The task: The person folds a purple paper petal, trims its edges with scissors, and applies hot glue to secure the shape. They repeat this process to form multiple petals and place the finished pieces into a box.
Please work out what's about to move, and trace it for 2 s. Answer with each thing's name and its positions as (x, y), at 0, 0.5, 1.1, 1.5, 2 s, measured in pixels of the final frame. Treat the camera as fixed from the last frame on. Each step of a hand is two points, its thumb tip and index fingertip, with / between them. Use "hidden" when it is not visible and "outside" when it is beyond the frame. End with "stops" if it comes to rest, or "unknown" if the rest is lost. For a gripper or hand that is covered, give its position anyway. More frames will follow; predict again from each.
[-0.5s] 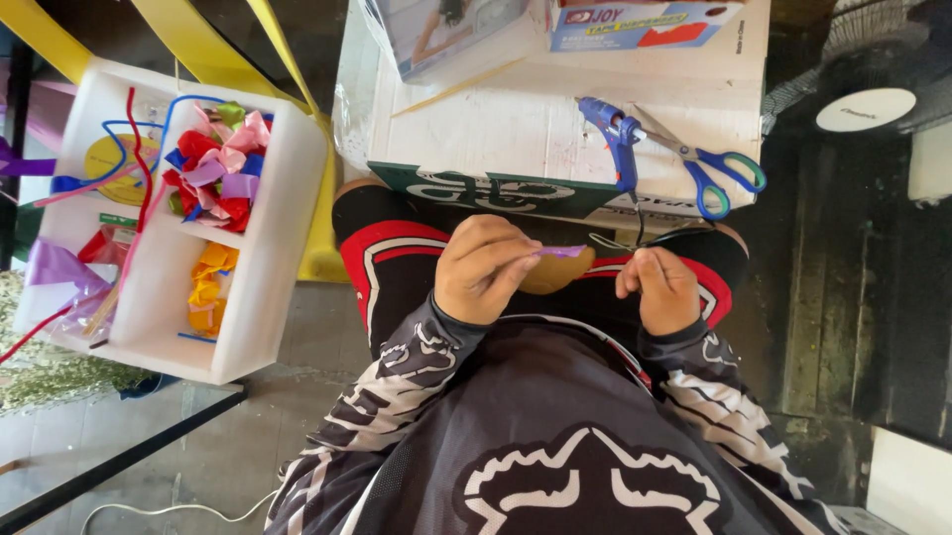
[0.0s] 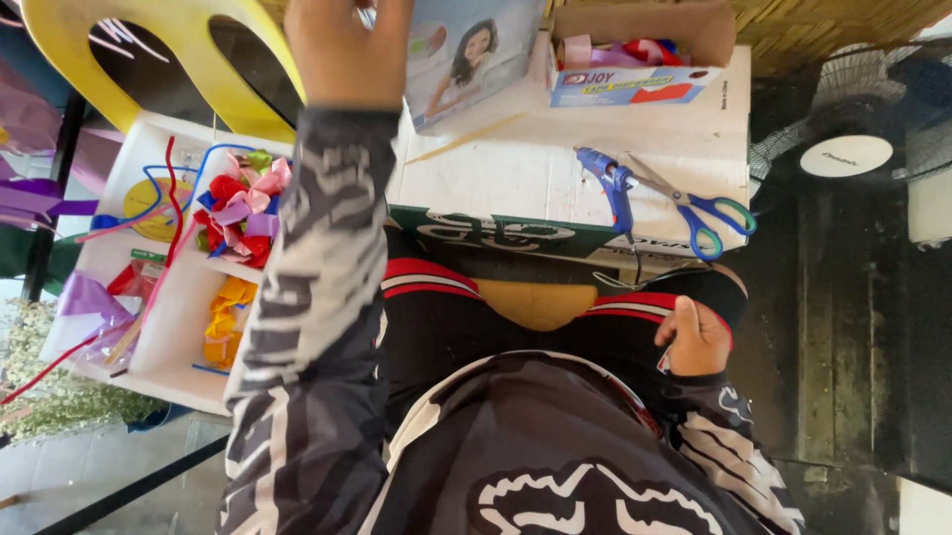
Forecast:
folded purple petal: (484, 157) outside hidden hidden hidden
right hand: (686, 295)/(666, 332) (723, 311)/(714, 304) (772, 331)/(772, 321) (729, 322)/(721, 327) (730, 323)/(722, 316)

